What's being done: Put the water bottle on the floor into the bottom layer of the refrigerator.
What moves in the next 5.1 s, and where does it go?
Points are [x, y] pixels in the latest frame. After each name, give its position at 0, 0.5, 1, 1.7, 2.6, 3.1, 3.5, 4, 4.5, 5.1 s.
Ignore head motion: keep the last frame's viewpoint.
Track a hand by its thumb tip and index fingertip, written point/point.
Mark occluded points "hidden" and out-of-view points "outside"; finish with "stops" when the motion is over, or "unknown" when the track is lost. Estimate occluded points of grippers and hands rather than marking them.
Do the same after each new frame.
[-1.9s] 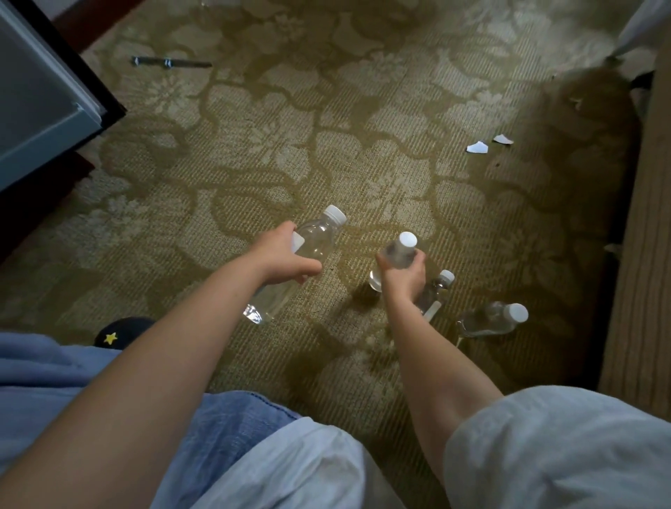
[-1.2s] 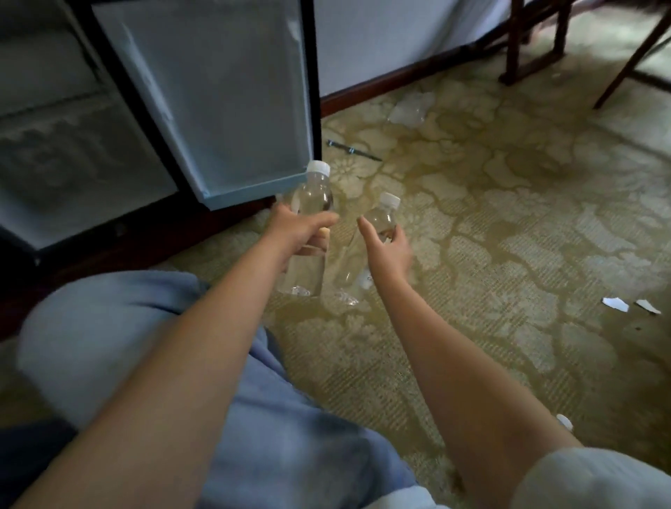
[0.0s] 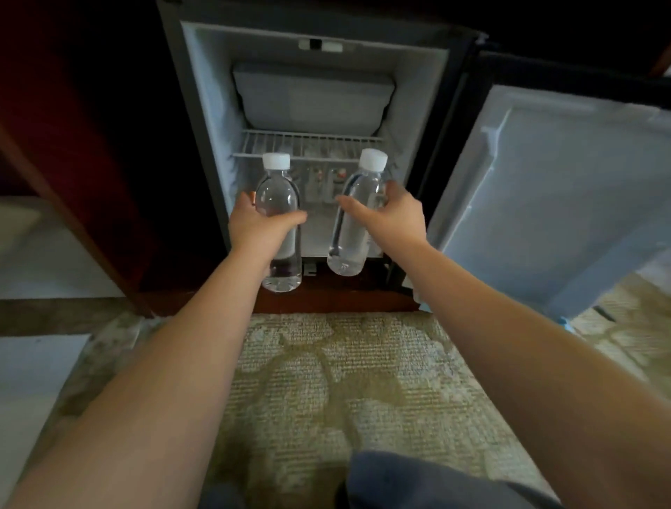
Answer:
clear water bottle with white cap: [279, 224] [281, 216] [292, 214] [291, 212] [282, 211] [265, 214] [269, 200] [258, 199] [259, 189] [252, 188]
clear water bottle with white cap: [356, 213] [348, 210] [357, 201] [362, 197] [364, 185] stops
left hand: [305, 212]/[267, 195] [298, 216]/[272, 200] [309, 217]/[288, 201] [308, 214]/[287, 200] [298, 215]/[281, 198] [280, 218]/[267, 201] [223, 213]/[224, 220] [218, 209]/[215, 203] [218, 209]/[220, 205] [234, 230]/[225, 234]
right hand: [340, 192]/[369, 187] [333, 201]/[353, 196] [342, 194]/[366, 187] [342, 209]/[359, 221] [333, 217]/[331, 211] [261, 249]/[274, 229] [257, 229]/[277, 211] [248, 222]/[271, 213] [252, 210]/[270, 211] [256, 231]/[260, 235]

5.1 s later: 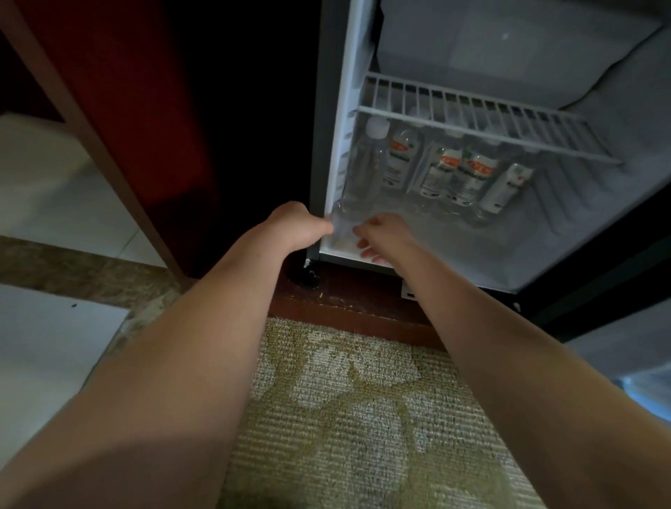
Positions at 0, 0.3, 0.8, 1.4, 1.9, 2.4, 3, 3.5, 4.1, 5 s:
left hand: [333, 225]/[315, 226] [335, 223]/[315, 220] [577, 328]/[505, 336] unknown
right hand: [354, 228]/[358, 233] [359, 232]/[363, 234] [640, 341]/[611, 341] unknown

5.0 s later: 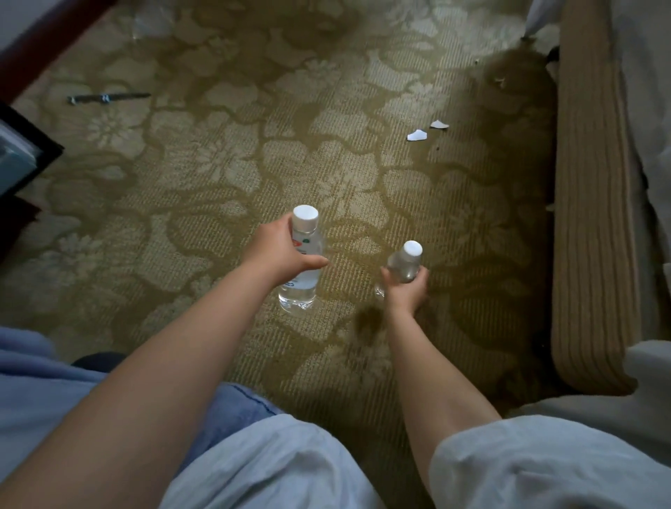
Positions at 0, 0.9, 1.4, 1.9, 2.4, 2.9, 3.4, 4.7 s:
clear water bottle with orange and white label: [301, 259] outside outside outside outside outside outside outside
clear water bottle with white cap: [399, 271] outside outside outside outside outside outside outside
left hand: [331, 260]/[303, 224] outside outside outside outside outside outside outside
right hand: [382, 268]/[402, 267] outside outside outside outside outside outside outside

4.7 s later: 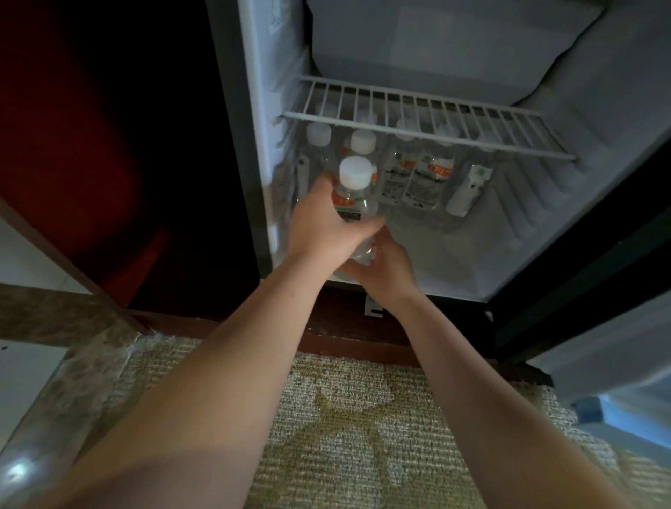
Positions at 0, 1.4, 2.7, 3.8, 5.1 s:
clear water bottle with orange and white label: [354, 210] [394, 190] [396, 196] stops
left hand: [386, 215]/[348, 180] [323, 225]/[305, 244] unknown
right hand: [332, 256]/[356, 222] [371, 228]/[404, 222] unknown

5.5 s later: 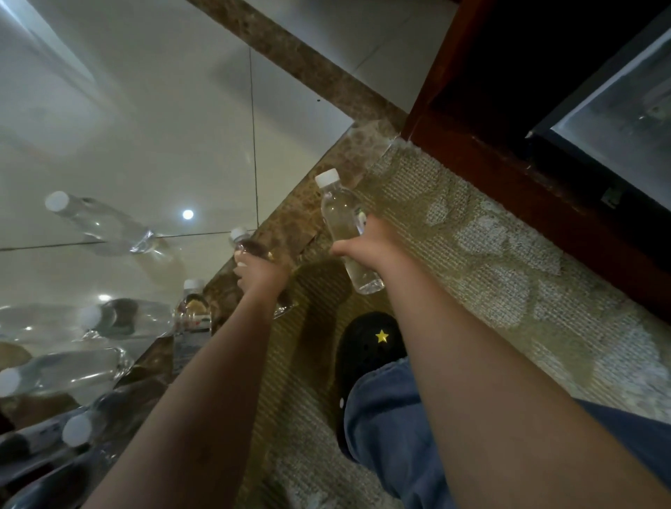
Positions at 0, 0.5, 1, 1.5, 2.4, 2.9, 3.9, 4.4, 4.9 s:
clear water bottle with white cap: [349, 231] [348, 242] [369, 248] [464, 205] outside outside outside outside outside
clear water bottle with orange and white label: [262, 272] [245, 269] [271, 266] [355, 225] hidden outside outside outside outside
left hand: [287, 259]/[238, 258] [270, 272]/[224, 270] [286, 264]/[255, 256] [370, 183]/[337, 178] outside outside outside outside outside
right hand: [329, 246]/[346, 222] [327, 256]/[349, 234] [342, 259]/[369, 239] [418, 210]/[460, 195] outside outside outside outside [624, 165]/[652, 147]

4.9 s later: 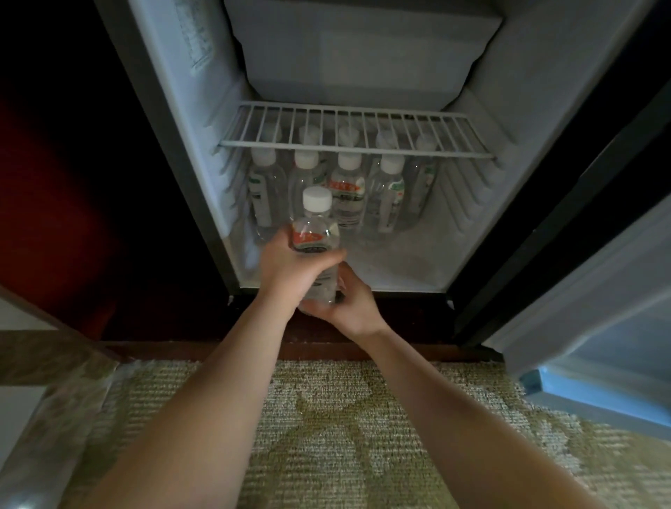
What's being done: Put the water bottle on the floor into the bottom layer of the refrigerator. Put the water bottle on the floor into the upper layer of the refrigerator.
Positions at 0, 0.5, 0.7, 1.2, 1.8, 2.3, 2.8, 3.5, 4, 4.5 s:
clear water bottle with orange and white label: [317, 247] [406, 226] [421, 228] [431, 222] [430, 214] [424, 205] [428, 214] [428, 214] hidden hidden
left hand: [348, 251]/[318, 230] [349, 230]/[335, 247] [342, 257]/[334, 272] [353, 288]/[338, 279] [352, 288]/[329, 277] [345, 280]/[324, 269] [328, 334]/[309, 331] outside unknown
right hand: [301, 303]/[317, 268] [367, 263]/[390, 246] [385, 256]/[409, 242] [395, 247]/[423, 240] [403, 236]/[418, 249] [405, 248]/[415, 243] [355, 318]/[361, 311] outside/[97, 436] unknown

